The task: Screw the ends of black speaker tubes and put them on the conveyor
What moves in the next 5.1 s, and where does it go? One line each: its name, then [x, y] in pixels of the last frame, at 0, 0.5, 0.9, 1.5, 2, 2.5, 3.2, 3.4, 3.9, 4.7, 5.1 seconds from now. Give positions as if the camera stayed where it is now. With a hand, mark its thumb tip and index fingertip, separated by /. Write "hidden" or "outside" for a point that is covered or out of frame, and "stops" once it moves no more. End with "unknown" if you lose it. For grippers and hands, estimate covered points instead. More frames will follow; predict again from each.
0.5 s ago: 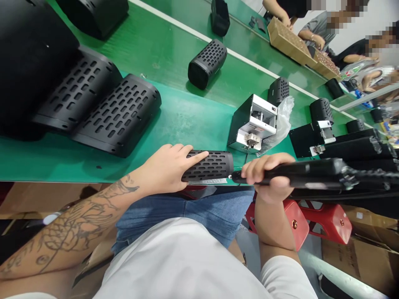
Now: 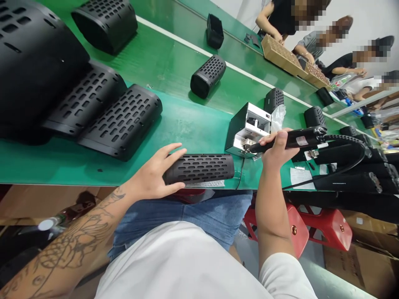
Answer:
black electric screwdriver: [288, 140] [268, 195] [247, 184] [261, 177] [288, 140] [250, 211] [207, 185] [207, 192] [258, 180] [301, 145] [290, 141]
black perforated speaker tube: [199, 168] [199, 169] [199, 168] [199, 170] [201, 170] [201, 170] [192, 171] [192, 172] [197, 174] [203, 168] [200, 167]
left hand: [183, 182]/[187, 150] [182, 185]/[177, 149] [182, 186]/[178, 149] [183, 185]/[176, 148] [185, 187]/[179, 155] [187, 187]/[180, 154] [190, 189]/[181, 153] [189, 190]/[181, 153] [192, 196]/[165, 166] [208, 183]/[217, 157] [191, 181]/[200, 150]
right hand: [284, 126]/[278, 135] [251, 210]/[240, 189] [217, 193]/[226, 183] [240, 184]/[239, 174] [282, 127]/[276, 136] [225, 242]/[216, 200] [166, 202]/[182, 188] [167, 213]/[182, 195] [231, 189]/[226, 173] [297, 131]/[287, 136] [287, 129]/[278, 136]

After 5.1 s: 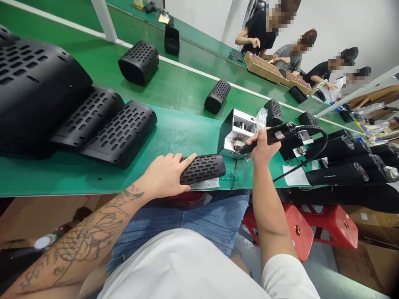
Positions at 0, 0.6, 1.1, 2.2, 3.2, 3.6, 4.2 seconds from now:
black electric screwdriver: [269, 137] [263, 164] [257, 167] [254, 163] [268, 169] [239, 188] [231, 178]
left hand: [187, 183]/[193, 154] [187, 184]/[194, 156] [188, 184]/[194, 156] [188, 183]/[195, 156] [179, 189]/[172, 154] stops
right hand: [264, 127]/[260, 135] [246, 161]/[247, 161] [235, 170]/[241, 169] [243, 171]/[245, 169] [262, 171]/[253, 160] [229, 197]/[224, 180] [216, 187]/[216, 172]

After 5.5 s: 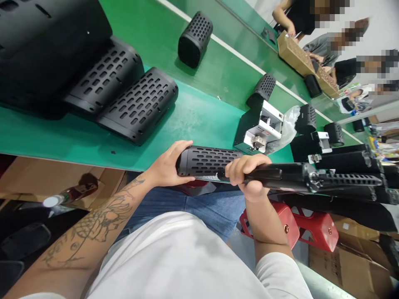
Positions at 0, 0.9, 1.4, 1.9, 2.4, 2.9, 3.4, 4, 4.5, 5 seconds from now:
black electric screwdriver: [274, 175] [325, 181] [240, 174] [234, 179] [332, 136] [308, 135] [312, 150] [354, 183] [348, 208] [311, 182]
black perforated speaker tube: [210, 162] [213, 161] [198, 162] [195, 162] [207, 121] [247, 73] [250, 86] stops
black perforated speaker tube: [195, 39] [195, 39] [195, 39] [195, 39] [195, 39] [195, 39] [234, 33] [246, 84] [217, 163] [214, 162]
left hand: [193, 177]/[193, 142] [194, 176]/[194, 143] [197, 179]/[196, 143] [198, 179]/[196, 142] [192, 142]/[173, 114] [235, 92]/[221, 72] [218, 71]/[196, 44] [208, 116]/[185, 93] [190, 175]/[189, 144] [189, 176]/[190, 145]
right hand: [255, 193]/[249, 176] [337, 184]/[302, 167] [198, 190]/[209, 175] [187, 203]/[201, 180] [329, 120]/[321, 125] [295, 124]/[291, 130] [300, 144]/[295, 145] [353, 186]/[330, 179] [343, 207]/[319, 194] [288, 175]/[282, 173]

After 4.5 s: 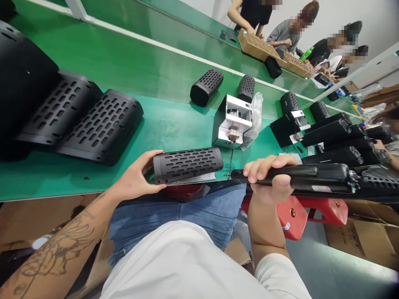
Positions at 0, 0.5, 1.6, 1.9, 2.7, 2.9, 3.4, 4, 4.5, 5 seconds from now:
black electric screwdriver: [293, 176] [262, 161] [270, 118] [263, 124] [218, 163] [218, 165] [270, 131] [268, 122] [268, 122] [264, 121]
right hand: [285, 176]/[273, 170] [238, 159]/[243, 159] [260, 106]/[258, 115] [254, 114]/[255, 122] [189, 175]/[207, 170] [189, 180]/[203, 172] [254, 125]/[255, 126] [262, 110]/[261, 116] [260, 111]/[259, 118] [257, 110]/[257, 118]

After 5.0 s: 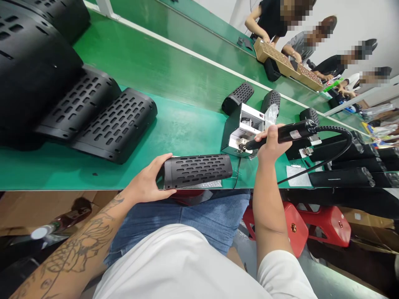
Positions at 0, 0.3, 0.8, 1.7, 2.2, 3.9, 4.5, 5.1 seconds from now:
black electric screwdriver: [282, 135] [284, 142] [281, 147] [301, 182] [285, 215] hidden [184, 208] [298, 159]
black perforated speaker tube: [197, 170] [198, 170] [197, 170] [198, 171] [190, 175] [198, 171] [195, 173] [188, 179]
left hand: [173, 187]/[171, 155] [174, 187]/[172, 155] [175, 186]/[172, 154] [193, 192]/[197, 174] [196, 203]/[199, 205] [183, 191]/[175, 156] [183, 192]/[174, 158] [184, 212]/[163, 187]
right hand: [276, 123]/[273, 130] [278, 128]/[275, 134] [277, 134]/[273, 141] [324, 178]/[291, 175] [310, 232]/[286, 214] unknown

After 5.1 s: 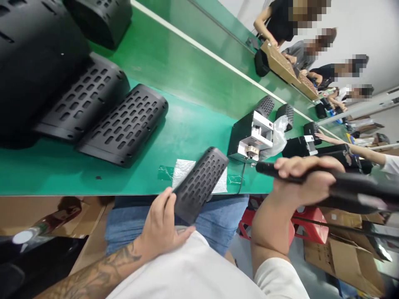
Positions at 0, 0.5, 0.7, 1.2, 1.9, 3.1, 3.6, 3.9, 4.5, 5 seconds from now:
black electric screwdriver: [330, 184] [297, 149] [322, 169] [314, 195] [296, 190] [317, 213] [280, 200] [275, 197] [302, 148] [323, 191]
black perforated speaker tube: [199, 185] [208, 188] [204, 175] [202, 171] [203, 173] [206, 173] stops
left hand: [194, 218]/[177, 194] [191, 189]/[223, 180] [205, 186]/[218, 163] [207, 185]/[207, 159] [208, 185]/[207, 159] [188, 190]/[183, 153] stops
right hand: [314, 174]/[308, 170] [294, 140]/[284, 143] [320, 158]/[305, 157] [296, 193]/[284, 184] [265, 196]/[267, 190] [300, 216]/[284, 199] [244, 207]/[250, 193] [237, 210]/[246, 194] [297, 134]/[290, 140] [315, 185]/[299, 175]

